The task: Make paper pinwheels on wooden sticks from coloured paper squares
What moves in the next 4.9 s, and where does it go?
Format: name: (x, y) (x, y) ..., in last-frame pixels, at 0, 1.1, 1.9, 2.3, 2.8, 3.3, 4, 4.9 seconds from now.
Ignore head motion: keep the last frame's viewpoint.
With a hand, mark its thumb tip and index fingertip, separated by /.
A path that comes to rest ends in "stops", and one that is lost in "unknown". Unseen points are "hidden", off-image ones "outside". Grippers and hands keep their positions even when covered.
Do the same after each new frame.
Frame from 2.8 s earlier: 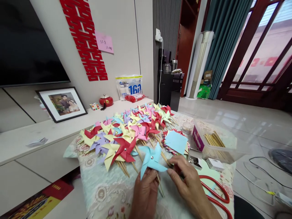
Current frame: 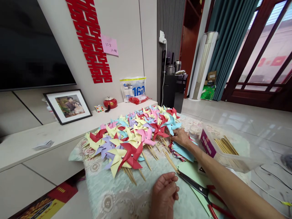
light blue paper pinwheel on a stick: hidden (171, 122) (162, 151) (157, 150) stops
left hand: (178, 182)/(174, 175) (179, 182)/(175, 176) (177, 175)/(175, 176) (174, 174)/(172, 174) stops

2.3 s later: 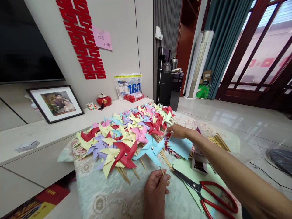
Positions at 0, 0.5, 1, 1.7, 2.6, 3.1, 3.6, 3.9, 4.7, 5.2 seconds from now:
light blue paper pinwheel on a stick: (151, 149) (152, 150) (152, 149) (153, 149) (153, 148) (153, 148) (153, 148) (146, 148) (169, 118) (163, 120)
left hand: (168, 172)/(166, 172) (168, 172)/(166, 172) (167, 173)/(166, 172) (167, 172)/(165, 172) (168, 173)/(166, 173) (169, 173)/(166, 173) (168, 172)/(166, 172) (163, 169)/(161, 169) (169, 177)/(164, 171) (168, 178)/(165, 172)

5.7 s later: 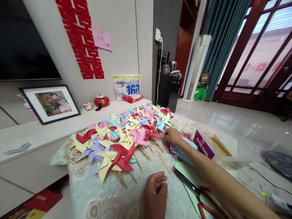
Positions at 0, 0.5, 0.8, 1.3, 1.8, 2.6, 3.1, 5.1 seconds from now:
light blue paper square: (186, 150) (186, 150) (186, 150) (186, 150) (186, 150) (186, 150) (184, 148) (157, 203)
clear plastic box of wooden sticks: (221, 150) (219, 150) (218, 147) (217, 145) (220, 146) stops
small white box: hidden (222, 173) (222, 173) (222, 173) (220, 174) (221, 186) hidden (219, 185)
left hand: (166, 182)/(163, 175) (168, 183)/(164, 175) (167, 182)/(163, 175) (167, 183)/(163, 175) (168, 182)/(164, 175) (170, 182)/(165, 176) (169, 183)/(165, 176) outside/(140, 188)
right hand: (164, 136)/(165, 133) (219, 154)/(217, 147) (220, 159)/(224, 165) (226, 158)/(220, 151) (226, 178)/(214, 168) (223, 174)/(212, 162) (193, 166)/(190, 162) (173, 217)/outside

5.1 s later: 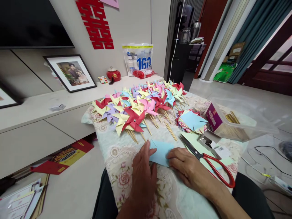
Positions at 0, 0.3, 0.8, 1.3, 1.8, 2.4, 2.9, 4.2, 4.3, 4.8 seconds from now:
left hand: (149, 163)/(148, 142) (149, 163)/(153, 147) (152, 166)/(156, 149) (147, 166)/(151, 147) (152, 161)/(152, 148) (154, 156)/(153, 146) (155, 157)/(160, 155) (159, 173)/(161, 162) (159, 173)/(161, 162) (158, 174)/(159, 163)
right hand: (173, 164)/(169, 170) (171, 166)/(168, 165) (170, 164)/(167, 166) (170, 163)/(169, 168) (171, 160)/(166, 155) (172, 158)/(167, 149) (173, 159)/(166, 153) (170, 167)/(166, 169) (170, 169)/(165, 169) (172, 174)/(165, 170)

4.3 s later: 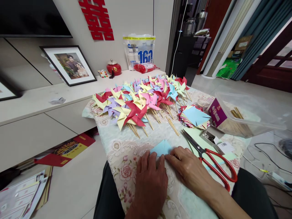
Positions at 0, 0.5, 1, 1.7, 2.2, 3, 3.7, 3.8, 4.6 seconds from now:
light blue paper square: (162, 148) (162, 149) (164, 150) (166, 143) (169, 142) (172, 150) (167, 151) (168, 151) (171, 150)
left hand: (161, 167)/(163, 156) (161, 167)/(162, 157) (159, 166)/(158, 157) (158, 168)/(163, 160) (170, 149)/(168, 150) (166, 151)/(167, 152) (166, 151)/(163, 152) (167, 151)/(163, 153) (171, 156)/(168, 155)
right hand: (172, 163)/(167, 163) (175, 168)/(167, 164) (183, 159)/(173, 158) (173, 151)/(173, 135) (176, 152)/(177, 133) (177, 152)/(175, 143) (181, 153)/(171, 149) (178, 155)/(170, 153) (174, 154)/(174, 158)

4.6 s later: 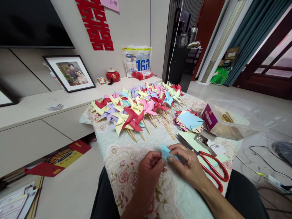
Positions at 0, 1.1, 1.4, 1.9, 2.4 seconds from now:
light blue paper square: (167, 153) (175, 157) (176, 156) (173, 166) (165, 180)
left hand: (166, 159)/(164, 159) (168, 163)/(167, 168) (167, 166)/(168, 172) (169, 173)/(167, 178) (162, 184)/(158, 187)
right hand: (170, 157)/(169, 161) (168, 160)/(167, 140) (169, 161)/(167, 140) (174, 168)/(171, 149) (215, 177)/(210, 164)

